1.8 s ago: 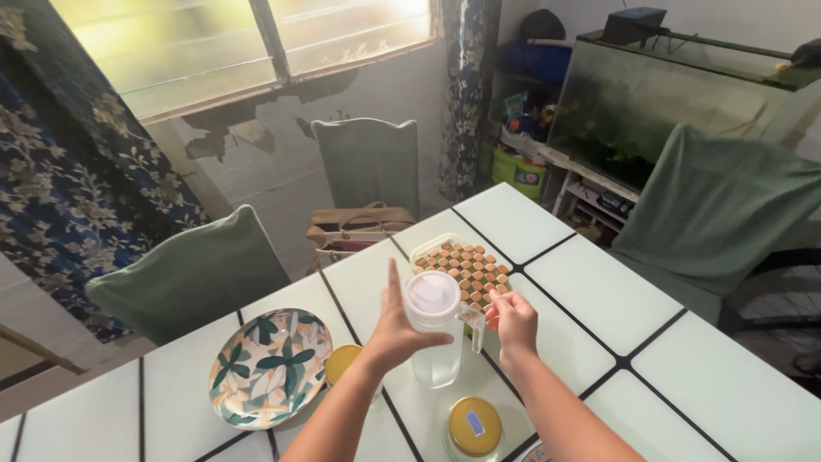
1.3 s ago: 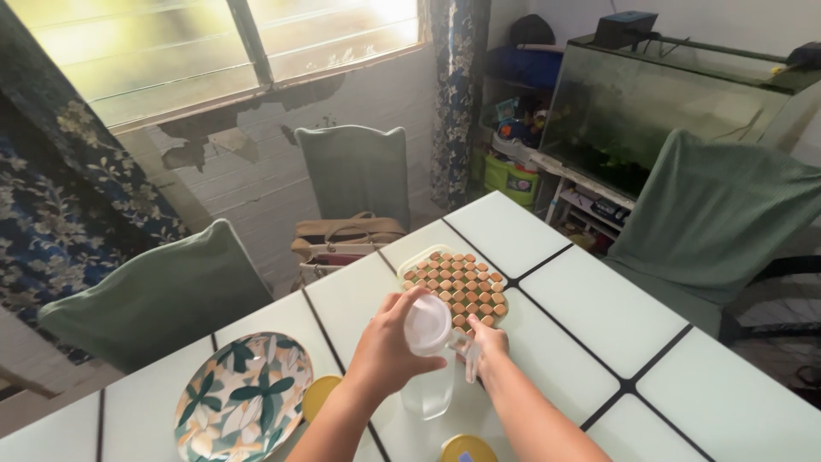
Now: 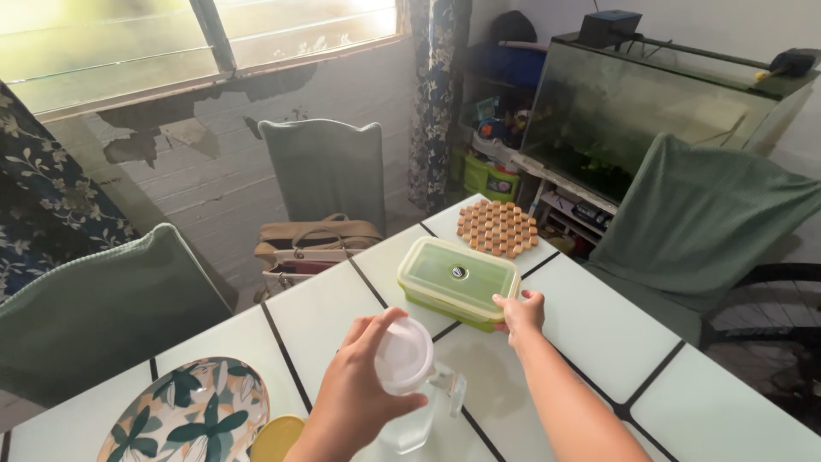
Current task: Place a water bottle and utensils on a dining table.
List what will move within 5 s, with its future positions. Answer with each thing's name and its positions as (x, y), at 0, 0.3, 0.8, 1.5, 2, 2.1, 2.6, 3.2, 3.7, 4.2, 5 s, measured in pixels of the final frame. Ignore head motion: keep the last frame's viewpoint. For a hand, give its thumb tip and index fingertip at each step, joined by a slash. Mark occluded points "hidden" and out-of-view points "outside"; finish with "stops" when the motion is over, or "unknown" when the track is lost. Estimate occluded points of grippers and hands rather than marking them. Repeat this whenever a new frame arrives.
clear water pitcher with white lid: (407, 382) (414, 375) (413, 375) (406, 353) stops
wooden checkered trivet: (496, 227) (496, 227) (496, 227) (496, 227) (496, 227) (496, 227) (522, 258) (508, 247) (508, 247) (508, 247) hidden
green lidded food container: (458, 281) (468, 284) (473, 303) (459, 298) (475, 288) (475, 284) (483, 278) (464, 281) (469, 273) (475, 262) (524, 228)
left hand: (423, 404)/(404, 311) (431, 394)/(413, 300) (432, 381)/(409, 290) (511, 322)/(504, 282) (505, 339)/(493, 282) (502, 336)/(493, 279) (534, 334)/(495, 275) (458, 299)/(415, 295) (507, 325)/(456, 284) (512, 296)/(441, 269) (542, 292)/(525, 253)
right hand: (495, 296)/(523, 292) (500, 302)/(530, 297) (499, 349)/(535, 312) (509, 320)/(513, 266) (523, 288)/(530, 255) (523, 289)/(527, 255) (523, 300)/(521, 292) (491, 274)/(480, 282) (491, 271)/(481, 277) (497, 270)/(485, 272) (530, 261)/(529, 241)

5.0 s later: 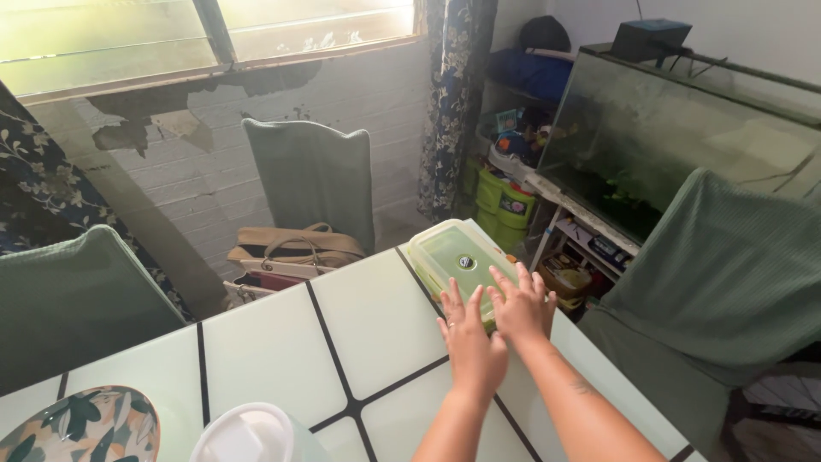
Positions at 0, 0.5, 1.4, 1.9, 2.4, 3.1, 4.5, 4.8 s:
clear water pitcher with white lid: (253, 439) (253, 439) (321, 418) (372, 395) (419, 371) (438, 335) hidden hidden
green lidded food container: (464, 268) (441, 308) (441, 308) (441, 308) (441, 308) (441, 308) hidden hidden
left hand: (495, 335)/(480, 288) (479, 361)/(456, 295) (359, 414)/(346, 302) (403, 394)/(388, 289) (435, 372)/(431, 278) (453, 338)/(435, 246) unknown
right hand: (492, 291)/(494, 268) (450, 325)/(464, 283) (377, 375)/(393, 364) (418, 352)/(433, 348) (455, 338)/(471, 340) (463, 306)/(478, 306) unknown

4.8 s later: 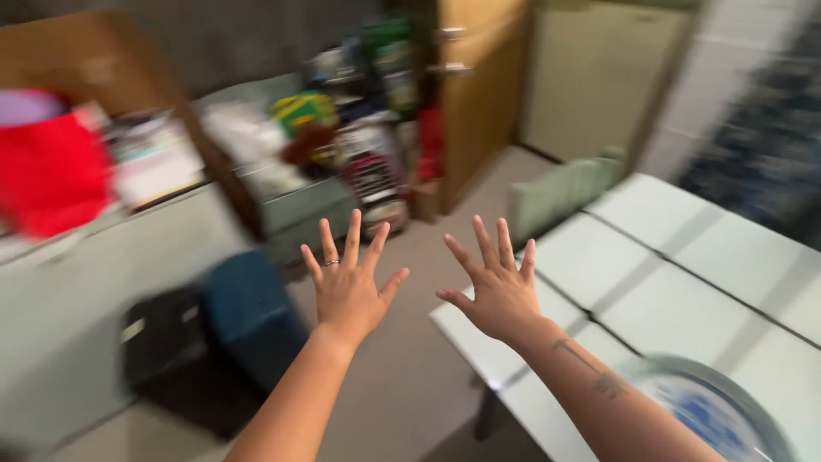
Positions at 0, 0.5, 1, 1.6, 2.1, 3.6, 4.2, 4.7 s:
left hand: (405, 274)/(385, 226) (131, 356)/(71, 325) outside outside unknown
right hand: (438, 294)/(448, 238) (186, 353)/(165, 295) outside outside outside unknown

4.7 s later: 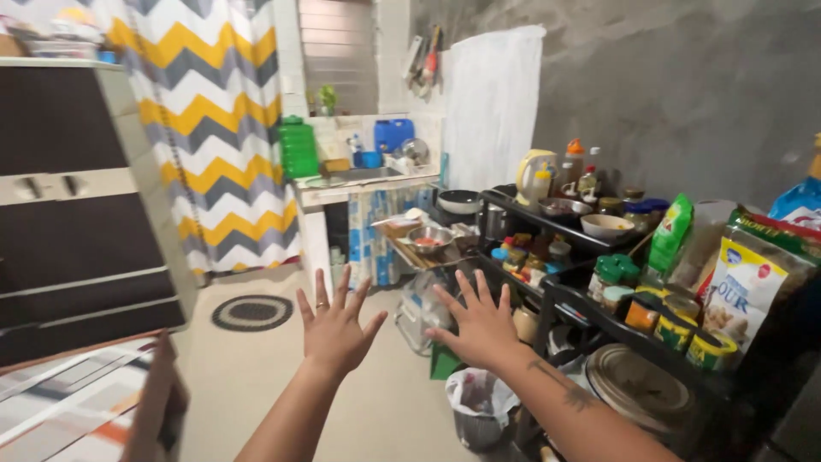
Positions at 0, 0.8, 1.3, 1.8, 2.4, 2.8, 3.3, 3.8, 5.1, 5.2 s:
left hand: (384, 315)/(367, 277) (415, 226)/(409, 200) (447, 204)/(444, 180) (493, 185)/(490, 162) (458, 181)/(453, 161) (413, 174)/(408, 156) (437, 167)/(435, 149) (516, 167)/(522, 148) (433, 171)/(428, 154) (422, 171)/(417, 153)
right hand: (427, 334)/(436, 287) (452, 242)/(467, 213) (472, 217)/(490, 193) (511, 198)/(527, 175) (469, 194)/(480, 174) (427, 186)/(434, 168) (443, 176)/(456, 159) (517, 177)/(537, 161) (450, 183)/(457, 166) (436, 183)/(443, 165)

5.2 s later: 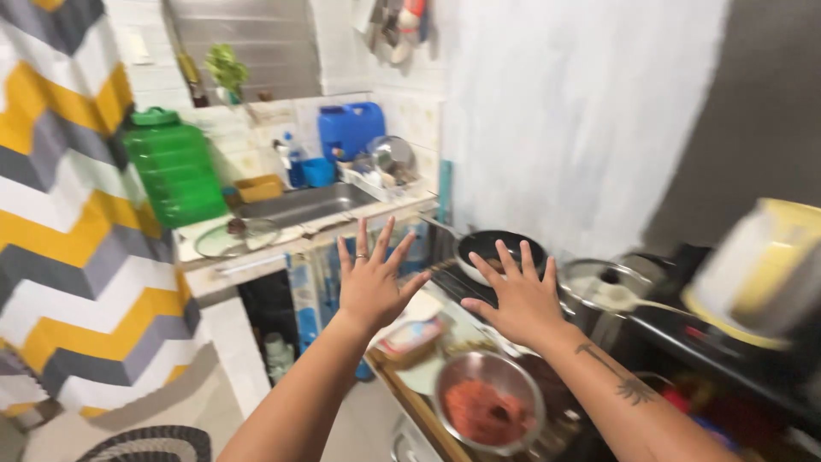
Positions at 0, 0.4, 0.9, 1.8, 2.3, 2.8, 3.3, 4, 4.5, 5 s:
left hand: (427, 278)/(412, 232) (349, 249)/(336, 213) (330, 211)/(318, 181) (325, 164)/(321, 142) (349, 151)/(348, 133) (376, 152)/(376, 137) (396, 170)/(402, 155) (400, 157)/(401, 156) (405, 166)/(405, 168) (405, 165)/(406, 168)
right hand: (464, 305)/(474, 255) (384, 269)/(393, 229) (357, 218)/(365, 188) (339, 175)/(351, 156) (360, 165)/(372, 149) (385, 168)/(396, 153) (402, 168)/(405, 158) (402, 169)/(409, 165) (408, 166)/(411, 170) (408, 165)/(411, 168)

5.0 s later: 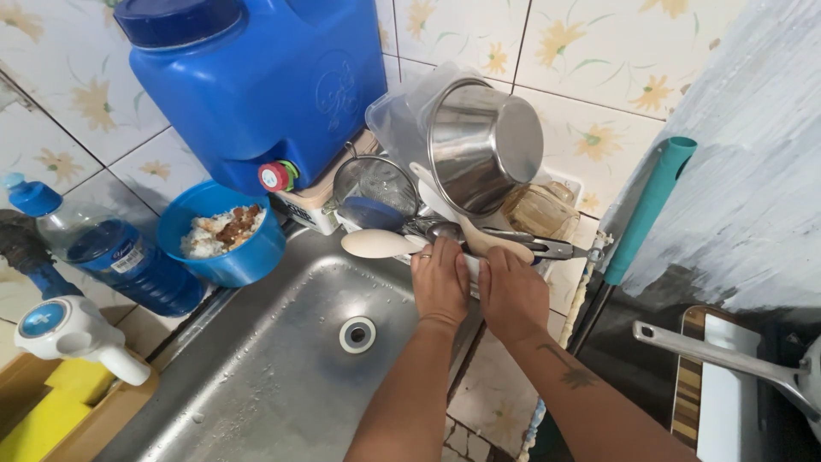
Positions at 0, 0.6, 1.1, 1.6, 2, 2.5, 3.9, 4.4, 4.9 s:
white spatula with wooden handle: (466, 226) (466, 226) (466, 226) (466, 226) (467, 226) (517, 240) (568, 278) stops
metal tongs: (539, 246) (539, 246) (539, 246) (539, 246) (572, 254) (604, 275) (615, 278) stops
metal spoon: hidden hidden hidden (449, 237) (448, 235) (446, 223) (424, 309) (412, 303) (418, 284)
metal spoon: hidden hidden hidden hidden hidden hidden (457, 238) (456, 219) (445, 260)
left hand: (463, 253)/(460, 252) (465, 254)/(461, 246) (463, 256)/(459, 253) (447, 246)/(437, 220) (430, 228)/(435, 221) (403, 184)/(405, 181) (421, 298)/(436, 278) (409, 289)/(424, 273) (415, 268)/(427, 247)
right hand: (481, 262)/(491, 265) (484, 263)/(492, 261) (481, 264)/(490, 259) (488, 265)/(495, 263) (513, 254)/(512, 239) (531, 219)/(527, 214) (477, 254)/(474, 250) (469, 210)/(470, 202) (465, 206)/(462, 205)

